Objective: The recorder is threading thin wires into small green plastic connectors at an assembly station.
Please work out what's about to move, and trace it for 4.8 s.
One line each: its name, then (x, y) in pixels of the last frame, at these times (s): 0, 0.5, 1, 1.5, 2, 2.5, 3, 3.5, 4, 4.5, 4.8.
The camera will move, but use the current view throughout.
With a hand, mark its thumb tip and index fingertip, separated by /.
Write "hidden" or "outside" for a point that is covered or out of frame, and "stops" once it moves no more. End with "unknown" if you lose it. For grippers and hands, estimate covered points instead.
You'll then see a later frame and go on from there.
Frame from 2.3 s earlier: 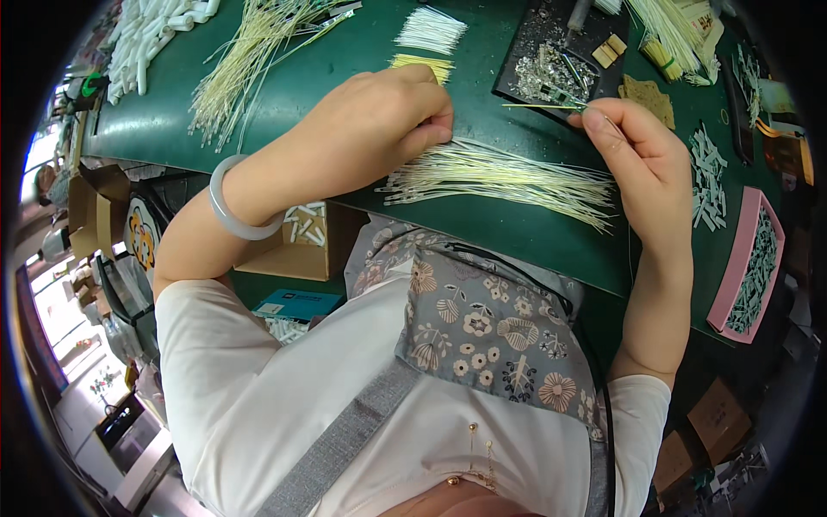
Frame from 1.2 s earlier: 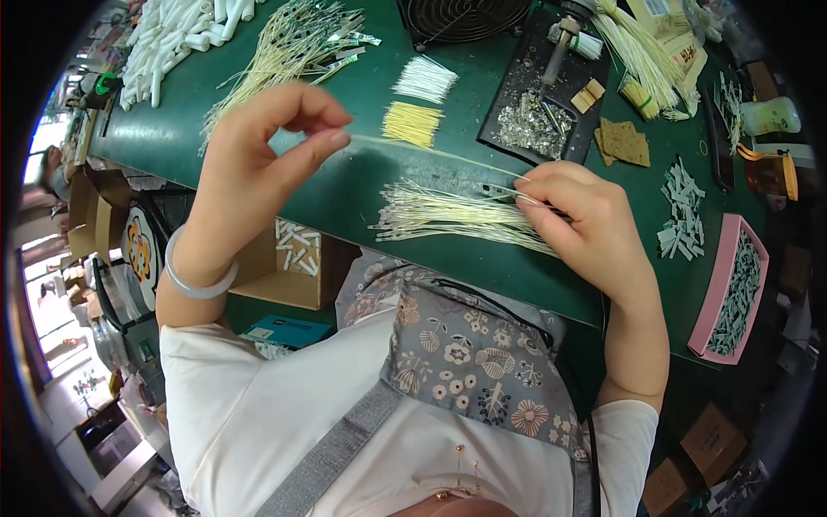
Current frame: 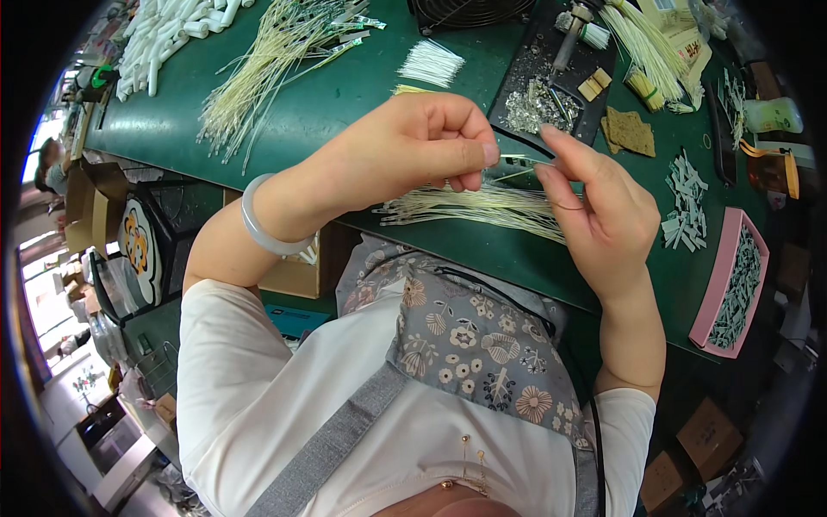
small green circuit board: (516, 162) (525, 164) (529, 159) (537, 141) (543, 116) (551, 100) (557, 93) (555, 93) (546, 106) stops
long pale yellow wire: (496, 159) (476, 160) hidden hidden hidden hidden hidden hidden hidden (507, 111) (506, 111)
thin silver solder wire: (566, 207) (559, 192) (565, 178) (566, 152) (556, 133) (562, 118) (561, 110) (561, 109) (558, 119) (552, 117) (550, 120)
left hand: (495, 152)/(489, 158) (501, 171)/(503, 152) (518, 157)/(510, 149) (512, 149)/(507, 140) (517, 128)/(508, 117) (532, 109)/(521, 103) (535, 104)/(524, 101) (536, 104)/(523, 100) (520, 114)/(512, 105) stops
right hand: (541, 167)/(544, 145) (539, 171)/(542, 160) (541, 166)/(535, 151) (546, 151)/(555, 134) (560, 144)/(569, 143) (562, 134)/(573, 138) (562, 122)/(576, 127) (566, 123)/(577, 127) (562, 129)/(568, 132) (556, 129)/(563, 130) (555, 131)/(563, 134)

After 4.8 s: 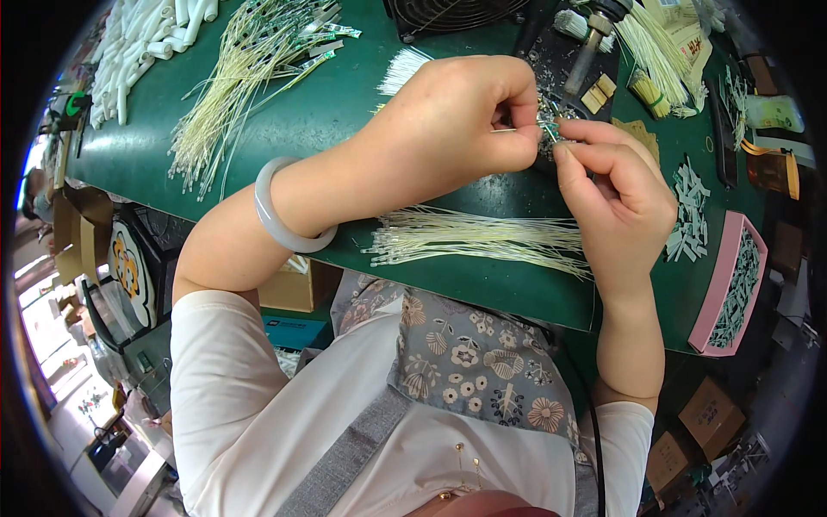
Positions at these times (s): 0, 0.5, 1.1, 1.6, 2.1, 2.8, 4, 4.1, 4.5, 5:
small green circuit board: (548, 128) (554, 124) (558, 119) (560, 120) (544, 162) (518, 165) (530, 170) (533, 168) (537, 160) (524, 130)
long pale yellow wire: (505, 131) (513, 126) (516, 119) (510, 142) (504, 165) (398, 178) hidden hidden hidden hidden
short white wire: hidden hidden hidden hidden hidden hidden (492, 153) (491, 152) (496, 151) (484, 121)
thin silver solder wire: (554, 141) (565, 138) (566, 133) (568, 133) (572, 191) (565, 200) hidden hidden hidden hidden
left hand: (524, 138)/(513, 128) (525, 128)/(514, 116) (526, 125)/(514, 115) (536, 128)/(518, 116) (519, 170)/(510, 147) (410, 84)/(406, 76) (505, 172)/(506, 162) (509, 170)/(507, 159) (517, 171)/(512, 158) (514, 142)/(506, 125)
right hand: (559, 153)/(568, 157) (564, 148)/(577, 153) (569, 143)/(579, 145) (573, 143)/(583, 145) (552, 178)/(557, 159) (541, 186)/(545, 168) (544, 173)/(536, 177) (549, 172)/(537, 175) (556, 164)/(537, 167) (579, 172)/(581, 165)

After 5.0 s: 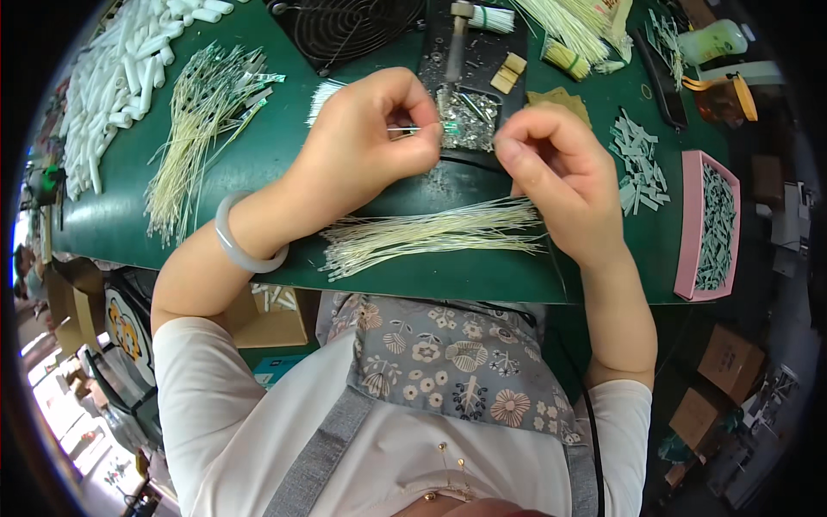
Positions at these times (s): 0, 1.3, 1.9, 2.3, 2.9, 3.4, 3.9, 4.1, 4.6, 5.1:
small green circuit board: (450, 128) (467, 102) (469, 119) (442, 134) (277, 75) stops
small green circuit board: hidden hidden hidden hidden hidden (511, 179) (459, 186) (461, 186) hidden hidden
short white wire: (404, 129) (418, 106) (427, 119) (395, 127) hidden hidden hidden hidden hidden hidden
thin silver solder wire: hidden (478, 118) (477, 131) (521, 118) (535, 168) (544, 205) (506, 199) (512, 193) (503, 275) (493, 335)
left hand: (436, 141)/(427, 127) (439, 115)/(428, 108) (436, 127)/(426, 117) (406, 140)/(400, 130) (216, 87)/(198, 78) (427, 236)/(428, 200) (441, 208)/(433, 226) (446, 200)/(437, 212) (296, 291)/(290, 293) (325, 329)/(325, 324)
right hand: (499, 152)/(502, 146) (482, 131)/(493, 133) (488, 140)/(492, 140) (525, 135)/(545, 121) (634, 154)/(635, 147) (520, 188)/(520, 169) (473, 196)/(466, 159) (482, 195)/(471, 168) (552, 205)/(552, 192) (506, 326)/(505, 314)

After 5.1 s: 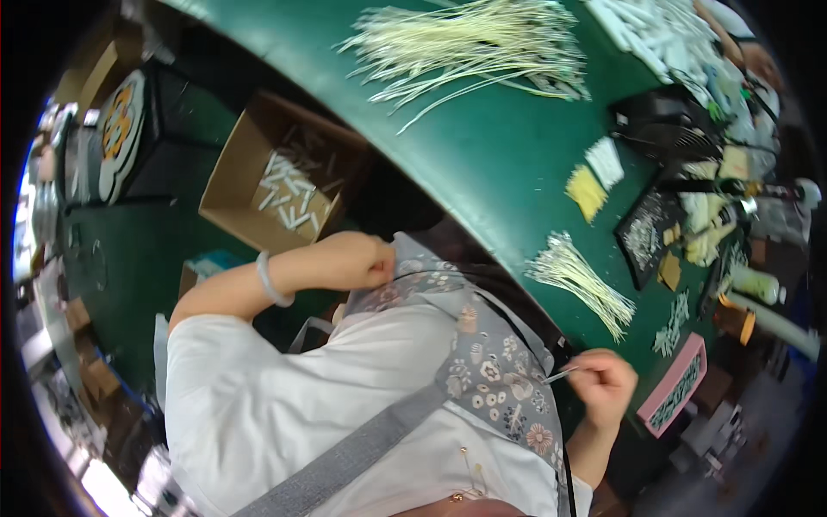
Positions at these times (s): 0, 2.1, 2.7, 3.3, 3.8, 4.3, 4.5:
small green circuit board: hidden (624, 313) (635, 291) (639, 281) (641, 284) (636, 279) (622, 262)
thin silver solder wire: (560, 375) (639, 326) (653, 306) (656, 305) (658, 305) (653, 297) (641, 276)
left hand: (383, 281)/(381, 276) (602, 179)/(609, 165) (585, 158)/(590, 150) (586, 153)/(587, 149) (576, 184)/(580, 177) (608, 196)/(614, 179) (612, 240)/(639, 218)
right hand: (572, 373)/(580, 365) (630, 319)/(633, 311) (643, 303)/(644, 295) (646, 296)/(648, 289) (647, 295)/(650, 288) (641, 289)/(645, 275) (631, 275)/(637, 256)

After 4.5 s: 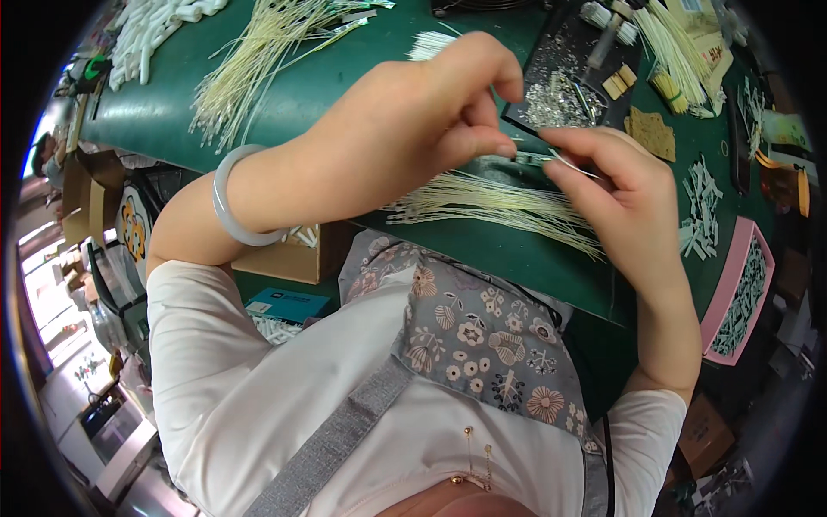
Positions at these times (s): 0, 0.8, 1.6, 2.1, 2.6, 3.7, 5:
small green circuit board: (531, 159) (555, 148) (553, 136) (562, 124) (578, 108) (590, 96) (580, 113)
short yellow wire: (453, 127) (506, 135) (522, 139) hidden hidden hidden hidden
thin silver solder wire: (574, 165) (580, 165) (579, 140) (582, 134) (586, 126) (596, 108) hidden
left hand: (486, 140)/(497, 92) (524, 146)/(525, 139) (523, 144)/(521, 135) (525, 128)/(521, 117) (541, 118)/(533, 105) (568, 101)/(548, 88) (530, 111)/(519, 105)
right hand: (557, 170)/(553, 142) (562, 163)/(560, 145) (562, 141)/(556, 132) (585, 141)/(588, 138) (591, 138)/(605, 134) (607, 118)/(609, 116) (781, 188)/(785, 161)

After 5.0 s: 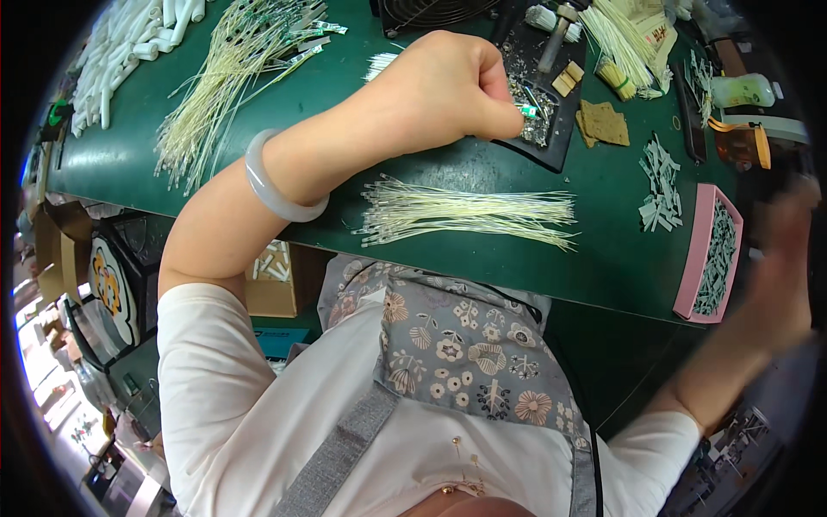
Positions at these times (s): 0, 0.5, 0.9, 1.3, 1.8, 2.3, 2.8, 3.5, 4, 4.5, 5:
small green circuit board: (527, 111) (525, 107) (532, 102) (538, 98) (537, 95) (515, 111) (522, 112) (536, 94) (531, 97) (507, 136) (504, 153)
thin silver solder wire: hidden (538, 119) (540, 113) (544, 109) (542, 107) (588, 148) (533, 123) (544, 108) (538, 106) (571, 161) (532, 186)
left hand: (479, 118)/(468, 114) (491, 121)/(481, 112) (507, 112)/(487, 105) (515, 107)/(493, 104) (515, 104)/(493, 100) (482, 121)/(469, 112) (487, 122)/(478, 113) (496, 106)/(484, 99) (493, 110)/(479, 101) (468, 144)/(463, 137) (459, 159)/(458, 155)
right hand: (733, 144)/(734, 117) (536, 131)/(549, 123) (543, 120)/(556, 115) (544, 121)/(556, 116) (546, 113)/(554, 109) (557, 139)/(572, 133) (536, 135)/(548, 128) (545, 121)/(559, 113) (553, 115)/(555, 104) (548, 149)/(572, 137) (510, 172)/(516, 148)

